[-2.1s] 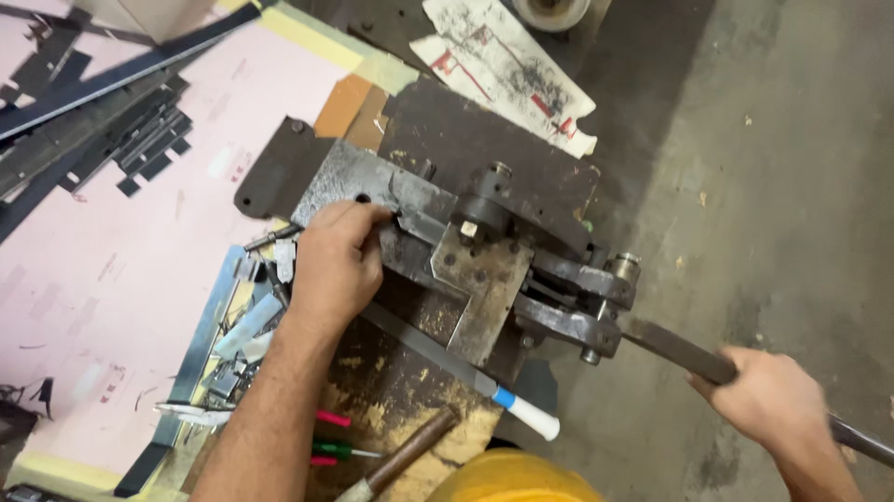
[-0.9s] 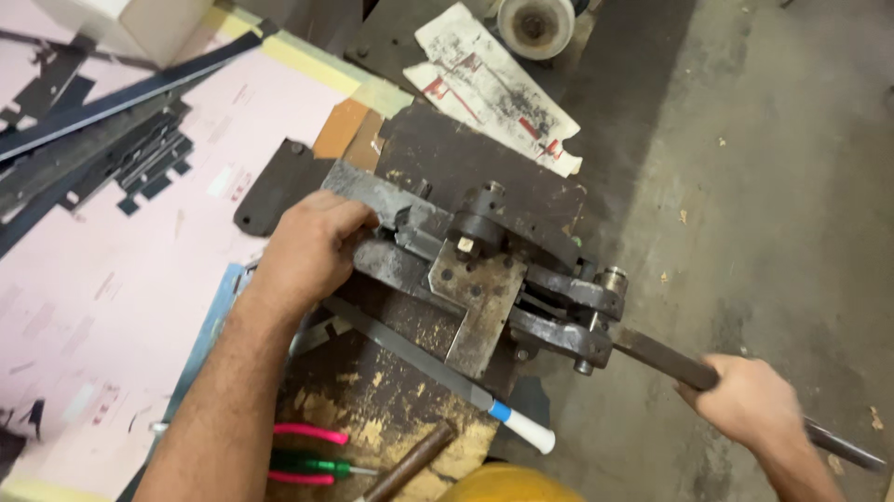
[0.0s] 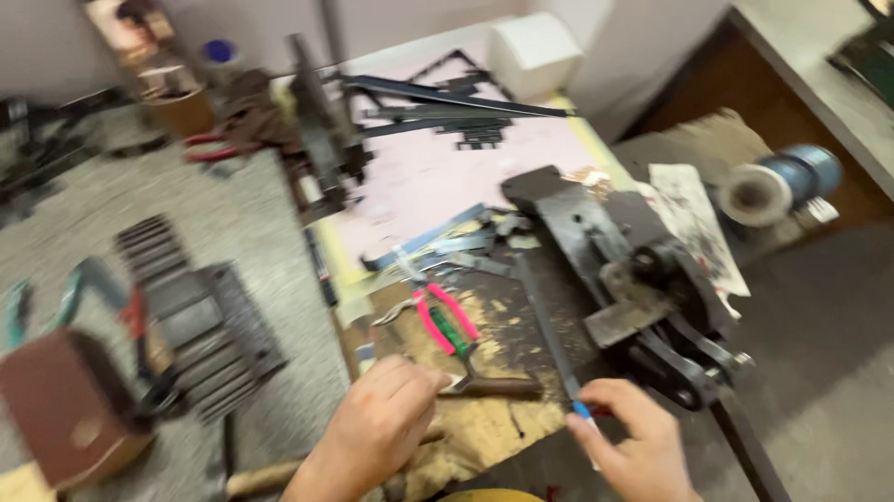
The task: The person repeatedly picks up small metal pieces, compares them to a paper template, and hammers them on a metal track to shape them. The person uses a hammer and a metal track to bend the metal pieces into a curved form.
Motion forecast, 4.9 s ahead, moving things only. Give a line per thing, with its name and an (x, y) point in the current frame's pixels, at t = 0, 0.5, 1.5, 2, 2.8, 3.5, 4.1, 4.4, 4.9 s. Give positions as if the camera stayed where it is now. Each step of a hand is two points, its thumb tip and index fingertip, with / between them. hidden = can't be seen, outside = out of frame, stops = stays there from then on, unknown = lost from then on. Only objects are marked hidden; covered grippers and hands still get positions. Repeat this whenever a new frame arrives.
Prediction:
small curved steel strip: (453, 381) outside outside outside outside outside outside (211, 498) (262, 402)
large wooden-handled cross-peen hammer: (286, 474) (286, 474) (286, 474) (286, 474) (286, 474) (286, 474) (286, 474) (365, 463) (472, 487)
left hand: (431, 398)/(442, 381) outside outside outside outside outside outside outside/(210, 481) (285, 418)/(253, 391)
right hand: (573, 418)/(585, 396) outside outside outside outside outside outside (393, 494)/(389, 435) outside

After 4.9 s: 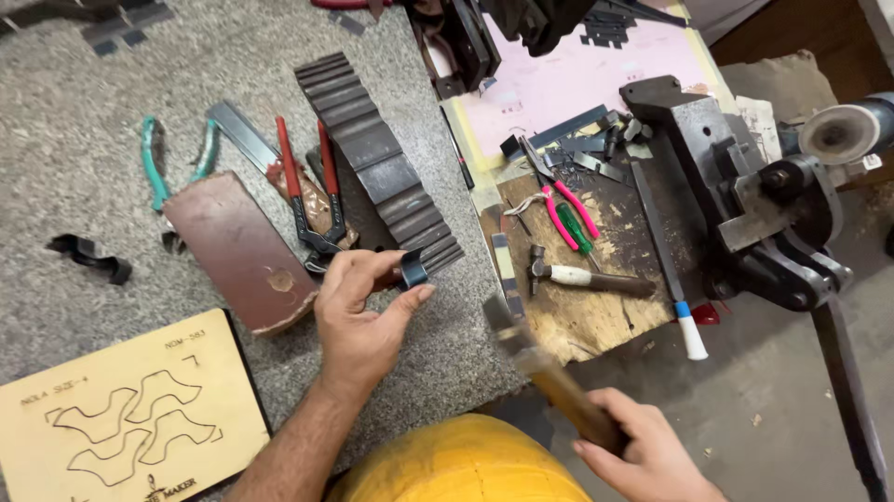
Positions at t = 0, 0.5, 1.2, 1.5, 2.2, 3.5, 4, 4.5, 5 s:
small curved steel strip: (411, 271) (417, 263) (423, 262) (423, 263) (425, 261) (401, 305) (274, 383) (144, 463) (130, 461)
large wooden-handled cross-peen hammer: (556, 388) (585, 352) (551, 360) (555, 364) (532, 365) (554, 377) (459, 358) (448, 351) (448, 351)
left hand: (430, 291)/(406, 257) (434, 279)/(411, 251) (439, 272)/(418, 247) (439, 273)/(418, 248) (441, 275)/(420, 247) (412, 325)/(399, 292) (144, 465)/(165, 421) (113, 475)/(92, 455) (80, 478)/(73, 471)
right hand: (577, 445)/(579, 405) (577, 441)/(583, 373) (551, 430)/(578, 363) (553, 425)/(582, 362) (545, 436)/(559, 370) (558, 444)/(588, 387) (488, 409)/(483, 368) (215, 461)/(205, 416) (189, 431)/(177, 426)

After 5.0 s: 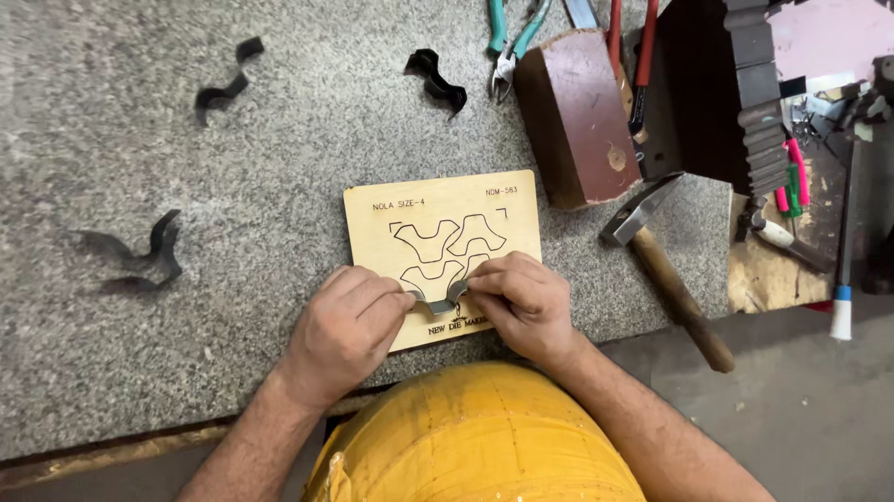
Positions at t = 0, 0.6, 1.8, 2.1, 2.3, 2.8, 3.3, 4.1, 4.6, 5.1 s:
small curved steel strip: (440, 304) (436, 294) (512, 296) (609, 283) (678, 265) (761, 191) (766, 177) (759, 175) (760, 179) (756, 193)
large wooden-handled cross-peen hammer: (666, 280) (666, 280) (666, 280) (666, 280) (645, 281) (761, 362) (784, 311) (763, 308) (753, 303) (771, 326)
left hand: (408, 307)/(409, 300) (402, 296)/(407, 288) (492, 285)/(484, 279) (599, 267)/(594, 265) (679, 245)/(664, 243) (769, 164)/(751, 169) (770, 156)/(755, 154) (765, 155)/(752, 160) (757, 162)/(747, 164) (759, 164)/(742, 169)
right hand: (473, 291)/(477, 284) (470, 289)/(472, 280) (539, 313)/(554, 325) (630, 317)/(655, 304) (658, 319)/(687, 297) (753, 420)/(758, 379) (771, 381)/(839, 337) (764, 379)/(819, 336) (762, 375)/(812, 329) (768, 393)/(825, 358)

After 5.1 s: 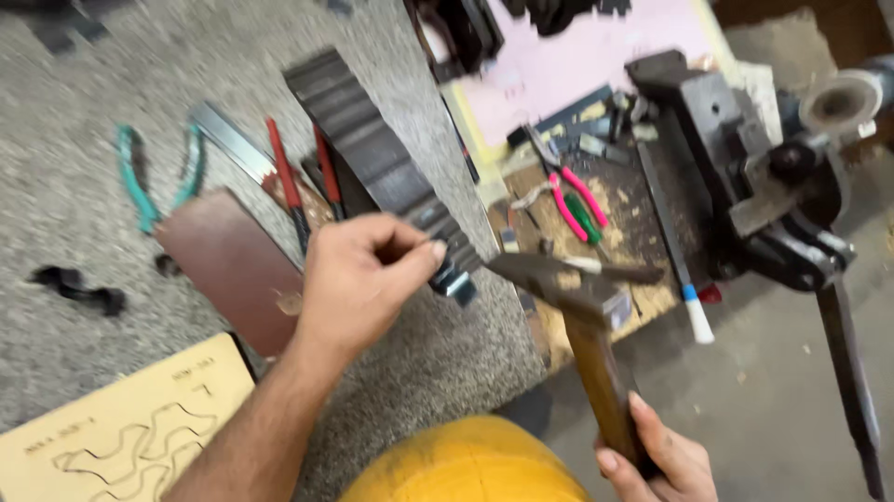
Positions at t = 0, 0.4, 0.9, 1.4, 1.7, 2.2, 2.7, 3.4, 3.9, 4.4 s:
small curved steel strip: (448, 276) (267, 403) (175, 493) (161, 501) (158, 495) (156, 486) (158, 476) (161, 482) (210, 482) (322, 453)
large wooden-handled cross-peen hammer: (596, 370) (514, 384) (504, 360) stops
left hand: (434, 248)/(428, 254) (227, 397)/(224, 412) outside outside outside (115, 500)/outside (120, 496)/(111, 488) (122, 496)/outside outside/(108, 487) (341, 481)/(325, 429)
right hand: (605, 453)/(638, 402) (572, 431)/(563, 402) (325, 497)/(303, 464) (201, 469)/(191, 461) (214, 454)/(199, 454) (215, 451)/(200, 449) (209, 448)/(196, 443) (212, 454)/(198, 450) (250, 462)/(246, 454) (410, 422)/(420, 393)

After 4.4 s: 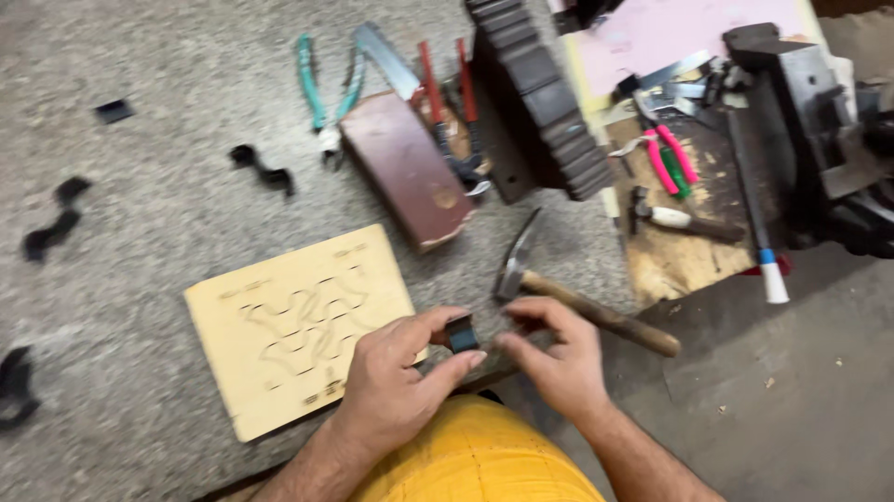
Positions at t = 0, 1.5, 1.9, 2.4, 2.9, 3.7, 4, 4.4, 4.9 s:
small curved steel strip: (460, 333) (548, 201) (550, 197) (552, 200) (551, 205) (541, 215) (416, 286) (306, 379) (292, 380)
large wooden-handled cross-peen hammer: (576, 304) (657, 316) (644, 312) (658, 321) (661, 329) (636, 319) (578, 335) (556, 311) (568, 297)
left hand: (475, 358)/(462, 313) (555, 221)/(549, 177) (556, 223)/(552, 177) (558, 221)/(551, 178) (559, 220)/(551, 178) (554, 230)/(541, 191) (417, 304)/(405, 277) (285, 392)/(280, 379) (271, 385)/(255, 388)
right hand: (506, 338)/(517, 312) (656, 359)/(695, 294) (651, 365)/(686, 299) (658, 363)/(690, 297) (664, 362)/(698, 300) (656, 377)/(681, 318) (619, 375)/(622, 332) (551, 347)/(553, 312) (319, 370)/(307, 348)

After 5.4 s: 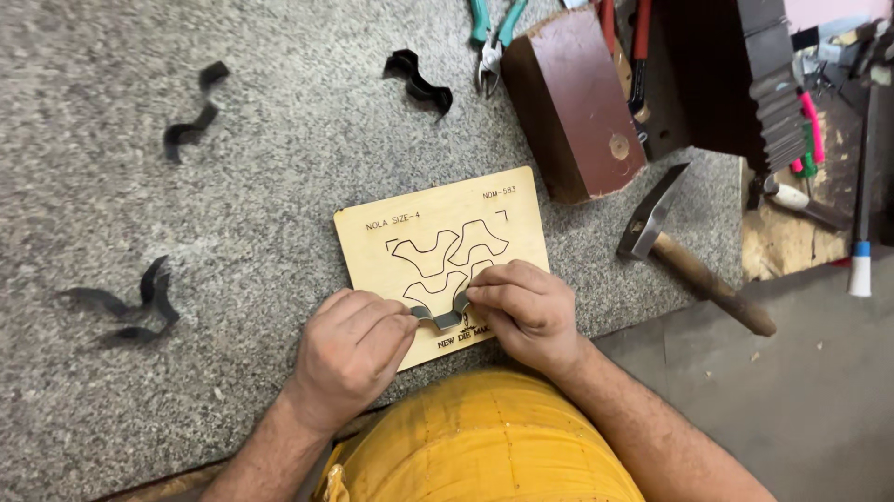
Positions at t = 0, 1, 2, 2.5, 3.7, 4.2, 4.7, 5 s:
small curved steel strip: (444, 318) (446, 306) (590, 368) (707, 227) (723, 175) (723, 174) (717, 181) (727, 190)
large wooden-handled cross-peen hammer: (693, 275) (693, 275) (693, 275) (649, 297) (812, 322) (777, 302) (748, 298) (773, 332)
left hand: (414, 329)/(408, 325) (420, 310)/(411, 311) (558, 400)/(573, 342) (706, 265)/(703, 211) (736, 203)/(719, 160) (732, 204)/(724, 159) (731, 208)/(716, 167) (734, 223)/(720, 174)
right hand: (476, 304)/(475, 296) (475, 298)/(470, 289) (648, 370)/(668, 369) (687, 337)/(704, 311) (806, 362)/(858, 308) (784, 362)/(833, 311) (762, 361)/(792, 310) (759, 378)/(815, 334)

